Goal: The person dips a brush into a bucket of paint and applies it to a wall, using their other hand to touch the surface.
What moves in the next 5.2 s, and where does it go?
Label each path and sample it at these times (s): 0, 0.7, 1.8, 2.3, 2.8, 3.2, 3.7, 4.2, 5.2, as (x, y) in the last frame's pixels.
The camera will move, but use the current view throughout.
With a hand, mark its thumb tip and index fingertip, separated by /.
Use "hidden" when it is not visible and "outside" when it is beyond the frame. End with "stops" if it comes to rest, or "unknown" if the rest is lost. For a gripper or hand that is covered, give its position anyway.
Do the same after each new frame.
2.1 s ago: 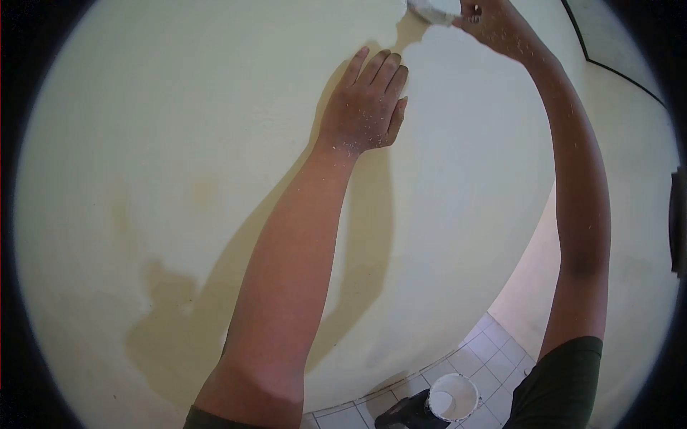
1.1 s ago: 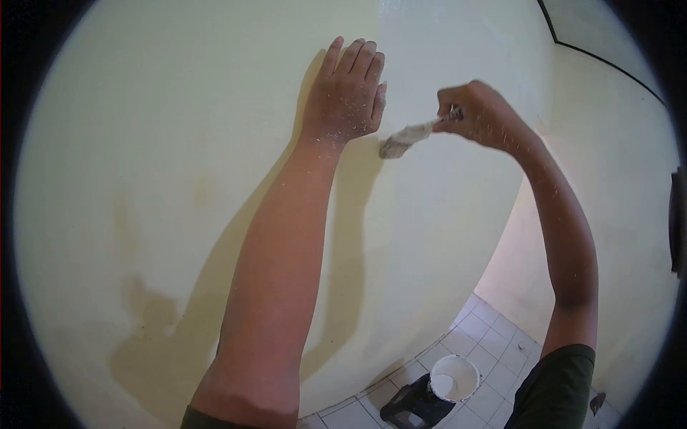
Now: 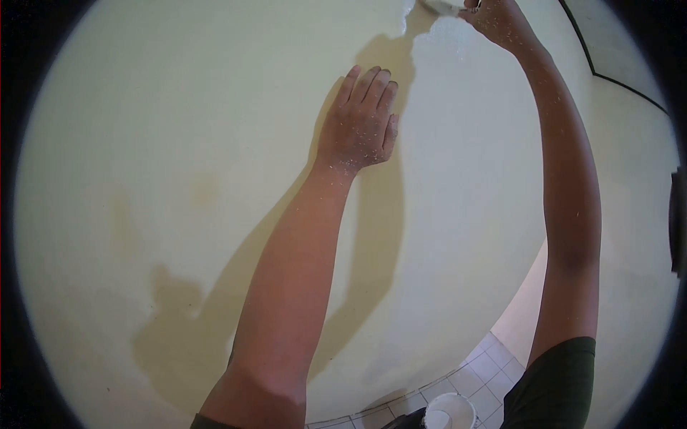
paint-covered flat paintbrush: (443, 6) (455, 80) (454, 73) (458, 17) (464, 8) (469, 38) (465, 95) (477, 104) (523, 44)
right hand: (463, 9)/(473, 10) (483, 81)/(495, 74) (477, 72)/(496, 64) (485, 9)/(495, 13) (482, 20)/(493, 22) (484, 49)/(506, 48) (487, 108)/(510, 103) (502, 110)/(521, 110) (515, 36)/(522, 42)

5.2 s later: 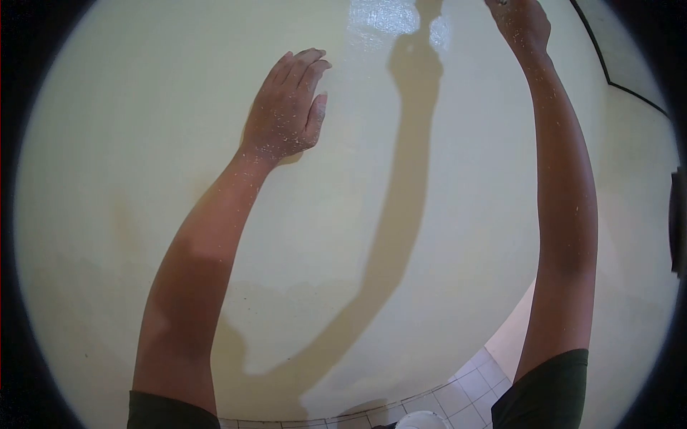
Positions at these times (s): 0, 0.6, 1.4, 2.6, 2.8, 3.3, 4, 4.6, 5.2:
paint-covered flat paintbrush: (499, 3) (472, 96) (495, 75) (416, 176) (408, 121) (377, 110) (365, 224) (438, 23) (357, 210)
left hand: (316, 95)/(328, 66) (329, 112)/(343, 83) (317, 107)/(334, 78) (313, 109)/(325, 81) (311, 110)/(322, 83) (312, 113)/(322, 84) (312, 116)/(319, 87) (306, 111)/(312, 79) (309, 105)/(311, 75)
right hand: outside/(497, 1) (492, 100)/(515, 104) (516, 95)/(529, 100) (446, 184)/(464, 178) (439, 124)/(458, 118) (405, 137)/(421, 135) (394, 239)/(412, 235) (416, 30)/(433, 33) (386, 234)/(400, 228)

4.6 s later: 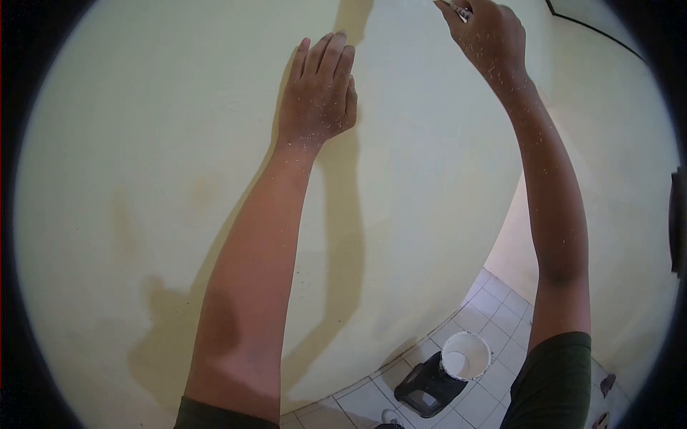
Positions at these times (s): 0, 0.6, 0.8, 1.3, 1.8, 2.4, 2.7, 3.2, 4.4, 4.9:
paint-covered flat paintbrush: (456, 9) (401, 157) (425, 243) (423, 396) (436, 377) (473, 359) (469, 361) (461, 363) (456, 363) (466, 364)
left hand: (345, 79)/(348, 50) (349, 74)/(349, 47) (359, 85)/(362, 62) (374, 388)/(388, 375) (402, 396)/(411, 382) (458, 359)/(462, 350) (466, 350)/(469, 342) (466, 351)/(468, 344) (465, 353)/(464, 346) (465, 361)/(464, 354)
right hand: (439, 13)/(451, 15) (430, 171)/(440, 165) (444, 257)/(463, 260) (437, 404)/(436, 414) (442, 383)/(444, 390) (477, 362)/(476, 367) (471, 362)/(470, 367) (463, 361)/(463, 364) (459, 363)/(455, 367) (470, 369)/(468, 370)

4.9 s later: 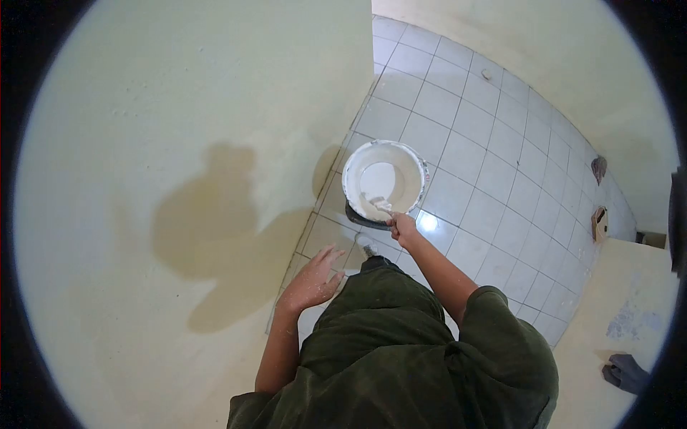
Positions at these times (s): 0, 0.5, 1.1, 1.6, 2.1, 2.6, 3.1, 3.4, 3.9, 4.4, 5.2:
paint-covered flat paintbrush: (383, 208) (387, 208) (391, 203) (396, 200) (393, 211) (398, 206) (405, 212) (402, 207) (372, 188) (322, 270) (209, 377)
left hand: (341, 276)/(340, 252) (354, 269)/(348, 239) (365, 271)/(365, 240) (363, 263)/(365, 235) (354, 254)/(357, 229) (370, 255)/(375, 230) unknown
right hand: (392, 214)/(389, 214) (389, 216)/(388, 216) (389, 219)/(389, 223) (395, 210)/(393, 219) (396, 225)/(401, 230) (403, 224)/(408, 232) (408, 222)/(411, 232) (407, 215)/(403, 230) (376, 211)/(368, 222) (338, 294)/(346, 292) (259, 390)/(254, 382)

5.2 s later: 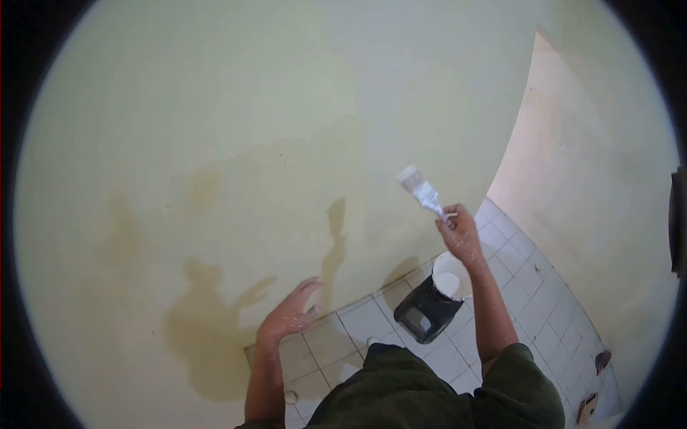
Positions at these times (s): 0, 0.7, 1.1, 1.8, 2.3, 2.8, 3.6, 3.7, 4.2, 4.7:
paint-covered flat paintbrush: (426, 195) (415, 125) (417, 112) (359, 158) (360, 118) (356, 74) (363, 129) (358, 106) (352, 72) (362, 158)
left hand: (320, 307)/(324, 283) (316, 193)/(319, 170) (293, 147)/(309, 118) (286, 162)/(308, 154) (288, 163)/(304, 160) (290, 163)/(306, 159) (296, 149)/(311, 144) (296, 146)/(311, 141) (294, 121)/(298, 97) (290, 94)/(295, 66)
right hand: (439, 222)/(442, 216) (428, 152)/(431, 147) (424, 141)/(430, 134) (371, 175)/(378, 178) (373, 131)/(382, 132) (367, 93)/(375, 94) (376, 137)/(384, 138) (372, 112)/(380, 114) (369, 98)/(371, 95) (374, 172)/(376, 169)

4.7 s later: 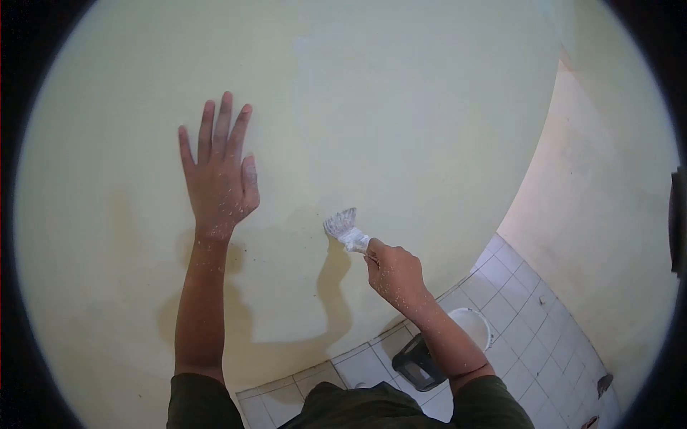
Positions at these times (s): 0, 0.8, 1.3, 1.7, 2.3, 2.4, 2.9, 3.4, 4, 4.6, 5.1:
paint-covered flat paintbrush: (354, 238) (326, 37) (336, 180) (352, 262) (307, 65) (320, 120) (356, 262) (332, 137) (358, 296) (350, 207) (360, 285)
left hand: (235, 156)/(240, 106) (233, 162)/(236, 120) (231, 169)/(238, 129) (228, 165)/(238, 125) (222, 164)/(230, 119) (221, 164)/(229, 119) (220, 165)/(235, 118) (227, 173)/(240, 123) (276, 248)/(275, 215) (278, 250)/(273, 220) (275, 251)/(274, 222)
right hand: (371, 259)/(374, 254) (376, 83)/(371, 72) (363, 216)/(354, 204) (372, 265)/(372, 262) (344, 93)/(348, 91) (347, 158)/(351, 157) (375, 269)/(376, 268) (360, 172)/(364, 167) (370, 298)/(372, 299) (367, 242)/(370, 242) (370, 292)/(372, 293)

